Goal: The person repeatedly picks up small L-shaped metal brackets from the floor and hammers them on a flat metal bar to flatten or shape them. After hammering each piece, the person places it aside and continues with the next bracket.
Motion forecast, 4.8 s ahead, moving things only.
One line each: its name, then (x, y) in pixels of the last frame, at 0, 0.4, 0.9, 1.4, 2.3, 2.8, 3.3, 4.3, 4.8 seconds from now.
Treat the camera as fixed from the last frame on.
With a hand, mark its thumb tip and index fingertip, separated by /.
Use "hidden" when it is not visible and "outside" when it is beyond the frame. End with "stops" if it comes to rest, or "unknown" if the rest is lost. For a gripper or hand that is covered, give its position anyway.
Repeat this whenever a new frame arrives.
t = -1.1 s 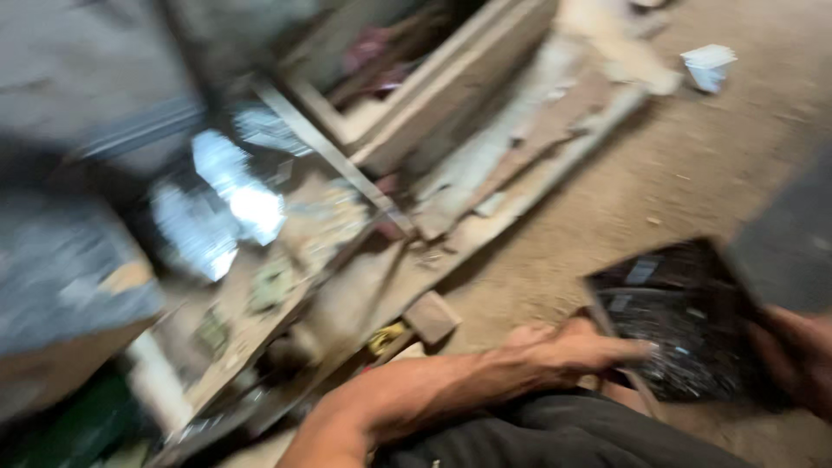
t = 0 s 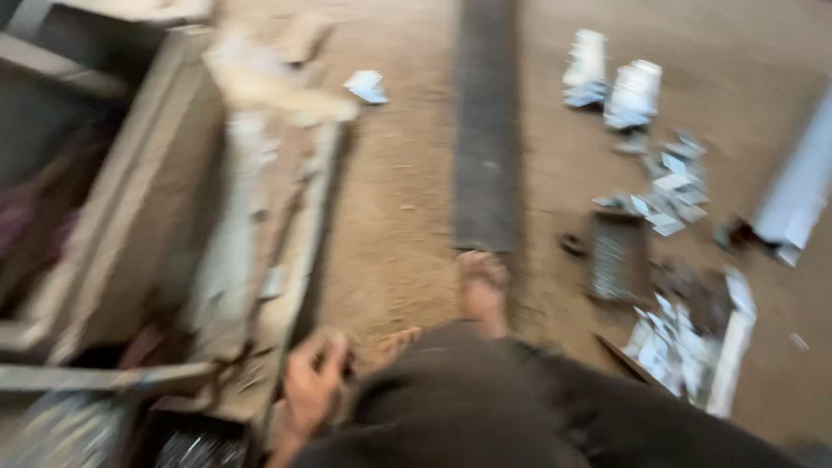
rusty tray of small rivets: (618, 256) (618, 256) (617, 261) (716, 300) hidden hidden hidden (781, 248) (781, 248)
long steel rail: (485, 127) (485, 127) (465, 117) (467, 133) (453, 81) (465, 140) (467, 150) (463, 77) (441, 134)
small stack of shiny metal corner pieces: (367, 87) (367, 87) (367, 87) (367, 87) (367, 87) (367, 87) (363, 89) (602, 191) (602, 191)
small dark metal ring: (572, 244) (594, 235) (777, 252) stops
left hand: (344, 340)/(354, 352) (488, 201)/(481, 198) (495, 197)/(494, 187) (488, 206)/(480, 197) (505, 196)/(494, 193) (486, 133)/(477, 115) (382, 89)/(359, 64) (531, 183)/(524, 150) (441, 242)/(432, 238)
right hand: (479, 276)/(481, 253) (589, 267)/(588, 237) (602, 279)/(644, 259) (676, 325)/(739, 309) (478, 259)/(484, 259) (461, 264)/(472, 263) (454, 264)/(481, 267) (519, 222)/(478, 209) (497, 249)/(479, 242)

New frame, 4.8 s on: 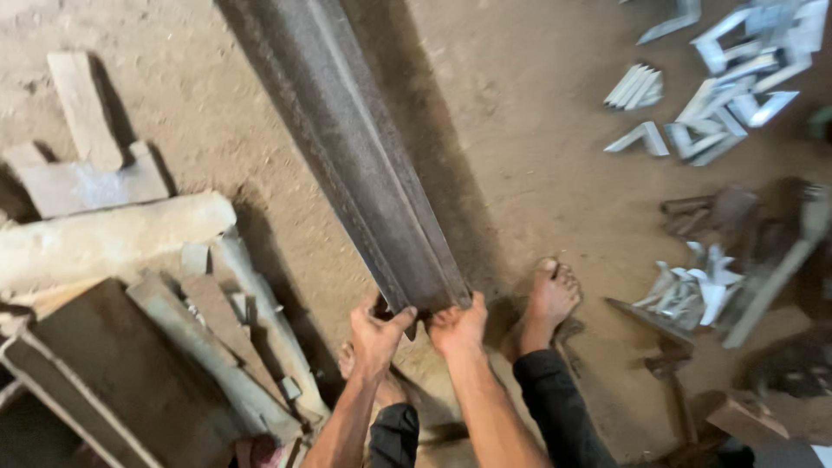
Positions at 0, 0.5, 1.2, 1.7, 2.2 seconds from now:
long steel rail: (351, 143) (324, 71) outside outside outside
left hand: (413, 303)/(405, 284) (379, 355)/(368, 340) outside outside outside
right hand: (482, 269)/(457, 279) (466, 306)/(473, 288) outside outside outside

